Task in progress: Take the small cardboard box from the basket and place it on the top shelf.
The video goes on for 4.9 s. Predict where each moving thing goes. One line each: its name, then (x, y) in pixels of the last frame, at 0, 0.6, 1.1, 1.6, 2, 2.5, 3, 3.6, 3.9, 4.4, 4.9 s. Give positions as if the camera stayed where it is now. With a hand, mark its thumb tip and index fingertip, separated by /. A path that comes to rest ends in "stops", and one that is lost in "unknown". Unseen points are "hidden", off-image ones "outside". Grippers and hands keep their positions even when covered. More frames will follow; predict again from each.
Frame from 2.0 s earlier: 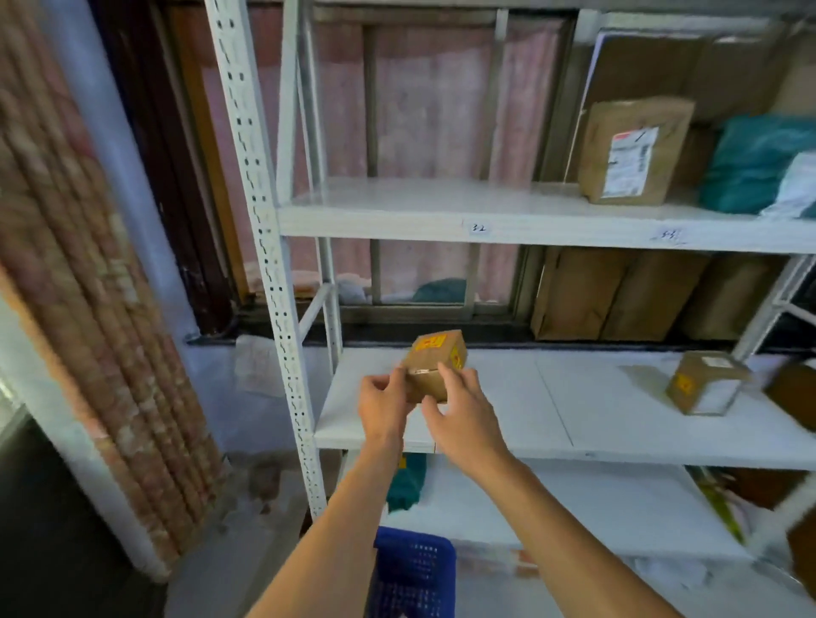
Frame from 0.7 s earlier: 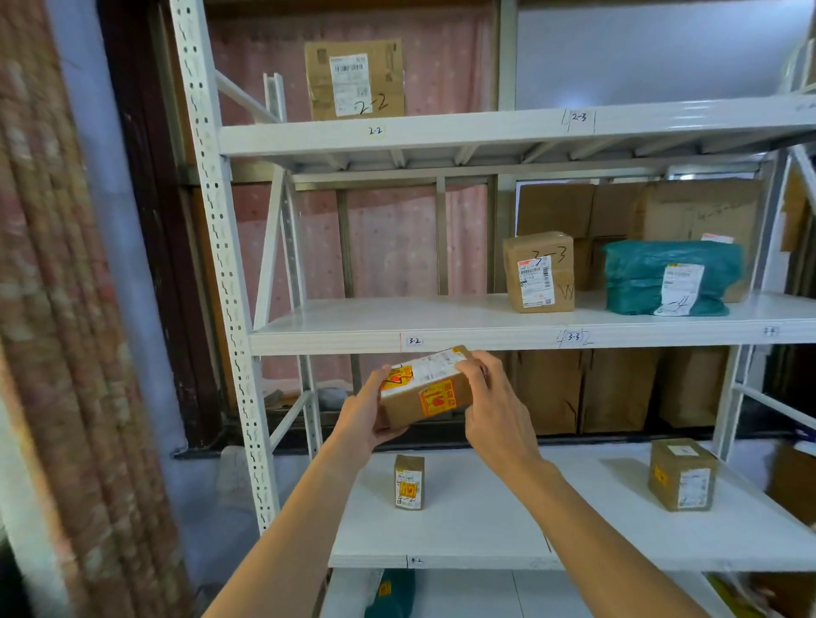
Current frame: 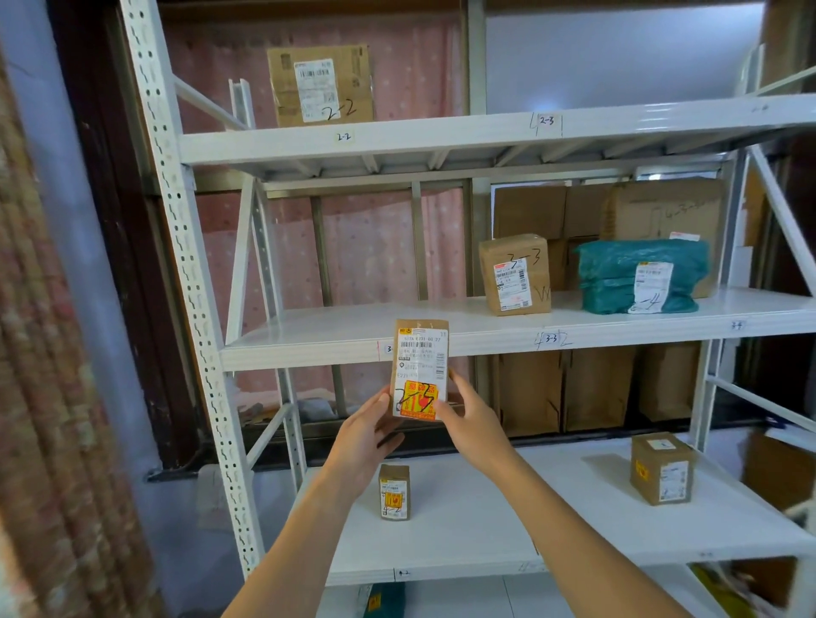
small cardboard box marked 2-3: (420, 370) (450, 287) (541, 166) (631, 44) (619, 24) (553, 78) (546, 87) (558, 83) (558, 83) (558, 83) hidden
left hand: (390, 398)/(401, 388) (428, 318)/(433, 298) (508, 197)/(529, 177) (588, 83)/(589, 75) (580, 54)/(573, 52) (530, 103)/(521, 107) (517, 114)/(512, 115) (512, 98)/(510, 115) (533, 101)/(523, 97) (489, 185)/(470, 172) (267, 472)/(263, 473)
right hand: (434, 400)/(442, 363) (458, 316)/(468, 287) (540, 207)/(549, 179) (617, 77)/(612, 64) (601, 53)/(599, 45) (548, 89)/(545, 91) (535, 114)/(532, 110) (553, 95)/(571, 82) (580, 94)/(590, 84) (516, 198)/(515, 189) (359, 461)/(362, 444)

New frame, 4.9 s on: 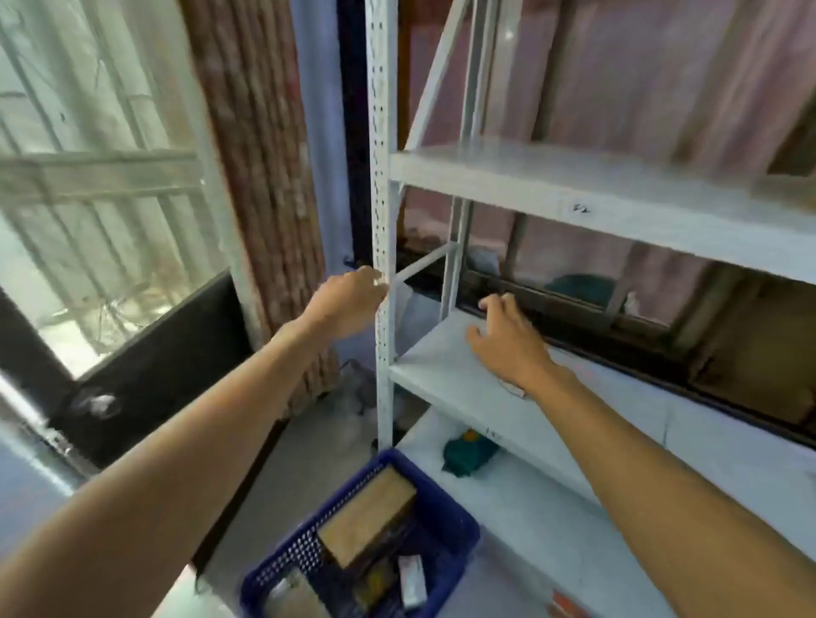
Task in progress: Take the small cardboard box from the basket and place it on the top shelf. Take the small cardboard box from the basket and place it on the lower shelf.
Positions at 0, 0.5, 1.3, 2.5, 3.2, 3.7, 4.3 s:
small box with white label marked 4-3: (412, 580) (412, 580) (412, 580) (406, 549) (461, 539) (705, 603) outside
left hand: (376, 289)/(377, 289) (314, 491)/(315, 498) (391, 600)/(384, 595) (397, 572)/(402, 557) (441, 548)/(442, 530) outside/(635, 572) outside/(711, 538)
right hand: (471, 323)/(484, 307) (390, 500)/(399, 485) (413, 583)/(420, 583) (408, 550)/(410, 559) (474, 563)/(479, 543) outside/(747, 594) outside

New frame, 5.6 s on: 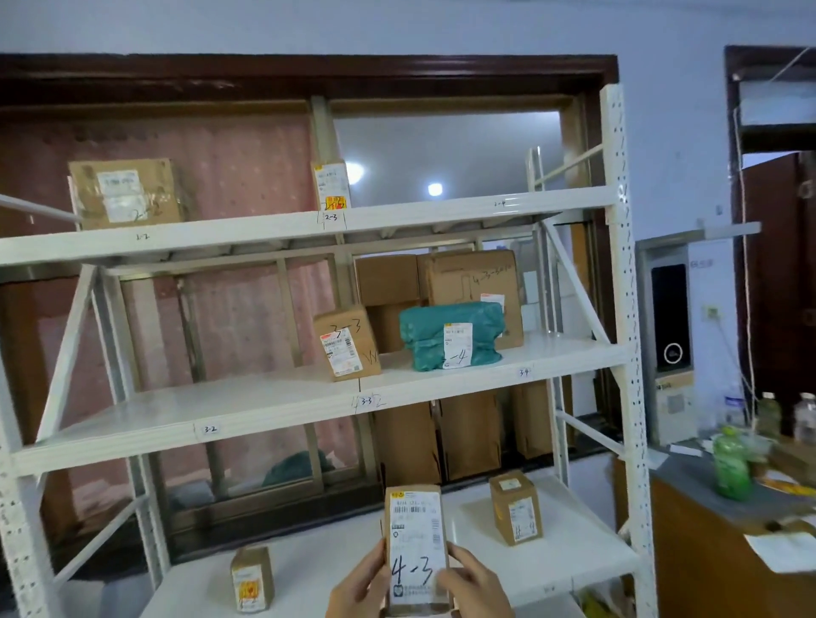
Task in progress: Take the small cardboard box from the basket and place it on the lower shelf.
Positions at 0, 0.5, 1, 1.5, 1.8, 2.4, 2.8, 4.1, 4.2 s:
small box with white label marked 4-3: (416, 548) (452, 551) (442, 541) (381, 527) (378, 535) (384, 551) (383, 565) (383, 553) (383, 553)
left hand: (391, 558)/(400, 532) (425, 569)/(431, 542) (425, 553)/(425, 529) (360, 548)/(365, 527) (356, 555)/(359, 530) (371, 578)/(370, 564) (374, 603)/(372, 570) (343, 578)/(335, 565) (335, 586)/(329, 573)
right hand: (438, 573)/(431, 552) (478, 581)/(469, 548) (468, 558)/(460, 533) (396, 539)/(394, 523) (389, 536)/(386, 525) (388, 560)/(396, 554) (385, 586)/(393, 565) (354, 580)/(361, 588) (342, 585)/(349, 598)

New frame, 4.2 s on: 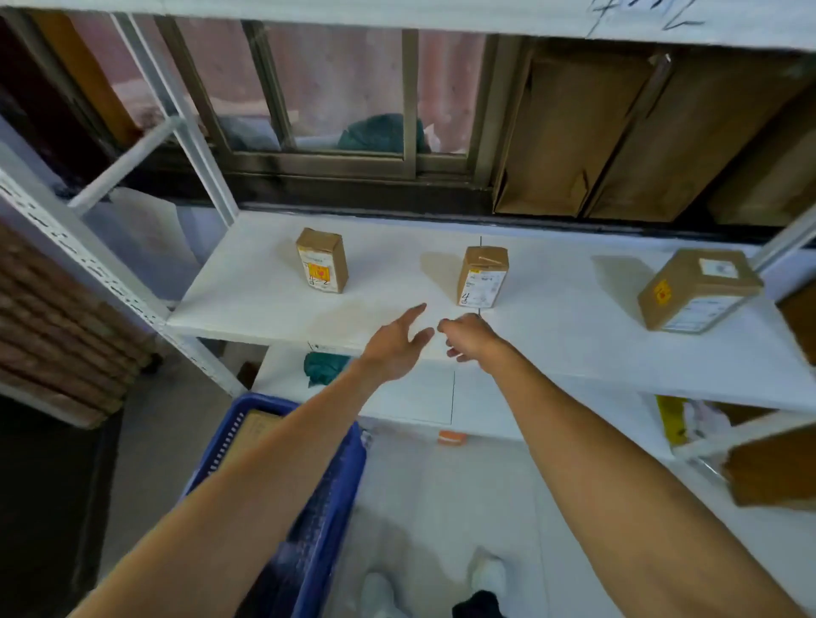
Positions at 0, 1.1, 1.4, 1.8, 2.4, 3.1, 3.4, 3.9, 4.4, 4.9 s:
small box with orange stickers marked 4-3: hidden (290, 513) (290, 513) (290, 513) (290, 513) (285, 526) (236, 521) (169, 555) (223, 606) (177, 580)
left hand: (431, 329)/(422, 304) outside/(187, 614) outside (166, 595)/(179, 585) (279, 553)/(283, 555) (280, 554)/(278, 549) (218, 568)/(216, 546) (97, 610)/(113, 598) outside outside/(54, 597)
right hand: (440, 328)/(444, 339) (277, 569)/(293, 577) (202, 578)/(204, 588) (230, 550)/(238, 554) (292, 517)/(302, 500) (282, 510)/(294, 502) (237, 501)/(252, 492) (177, 561)/(206, 529) outside/(263, 592) outside

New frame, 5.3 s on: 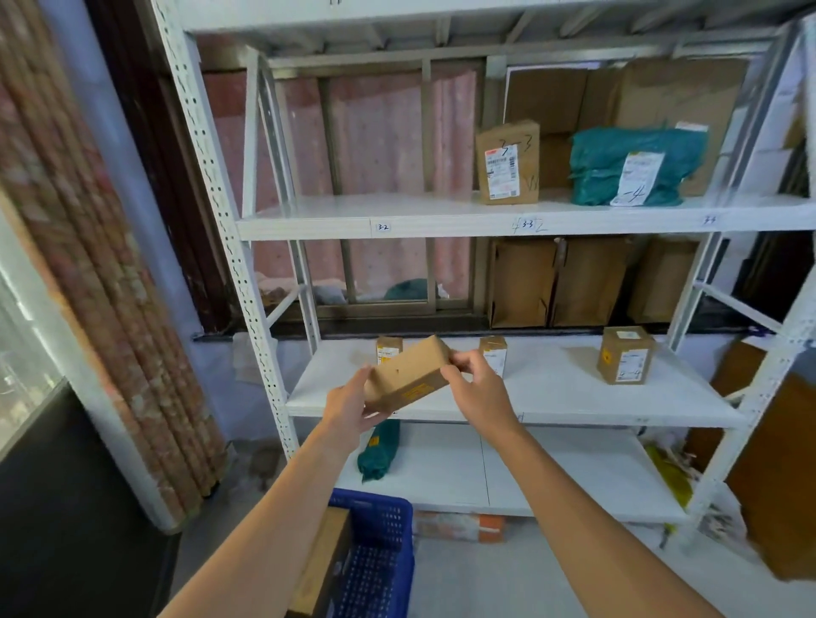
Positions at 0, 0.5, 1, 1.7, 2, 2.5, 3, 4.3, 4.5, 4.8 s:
small box with orange stickers marked 4-3: (408, 373) (406, 398) (459, 418) (541, 408) (555, 409) (532, 367) (523, 367) (519, 355) stops
left hand: (372, 368)/(361, 382) (371, 377)/(357, 380) (395, 394)/(386, 398) (525, 419)/(527, 424) (541, 423)/(548, 424) (507, 377)/(524, 377) (508, 385)/(518, 375) (488, 379)/(486, 366) (488, 381)/(485, 368) (492, 385)/(473, 374)
right hand: (444, 363)/(447, 361) (436, 394)/(440, 396) (485, 384)/(496, 384) (548, 421)/(547, 416) (575, 421)/(568, 402) (537, 381)/(541, 369) (526, 385)/(535, 384) (509, 364)/(518, 371) (509, 363)/(516, 371) (514, 374)/(530, 382)

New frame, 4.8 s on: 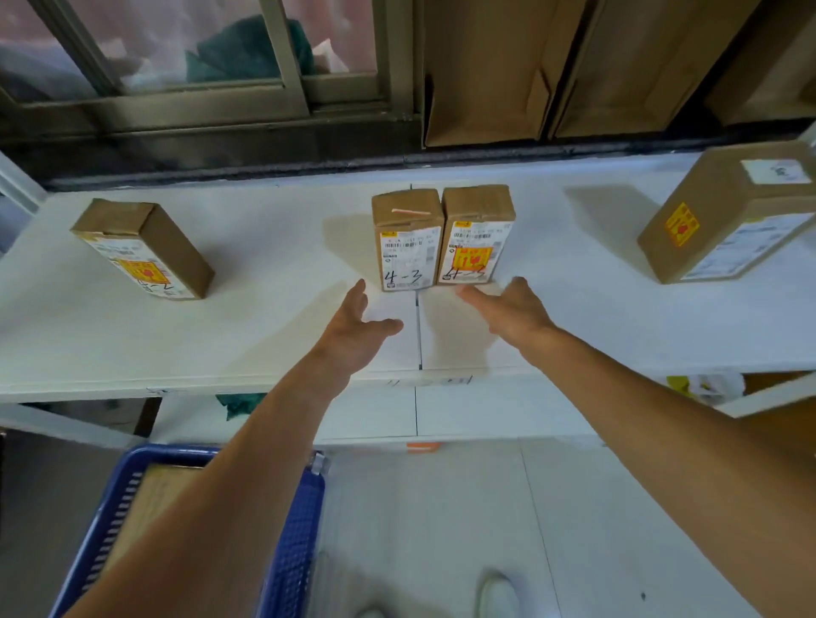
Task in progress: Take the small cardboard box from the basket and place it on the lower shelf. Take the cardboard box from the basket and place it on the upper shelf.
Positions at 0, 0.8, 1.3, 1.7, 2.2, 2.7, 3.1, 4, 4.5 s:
left hand: (401, 322)/(363, 283) (130, 602)/(156, 500) outside outside outside outside outside outside unknown
right hand: (459, 286)/(495, 294) (320, 552)/(377, 556) outside outside outside outside outside outside unknown

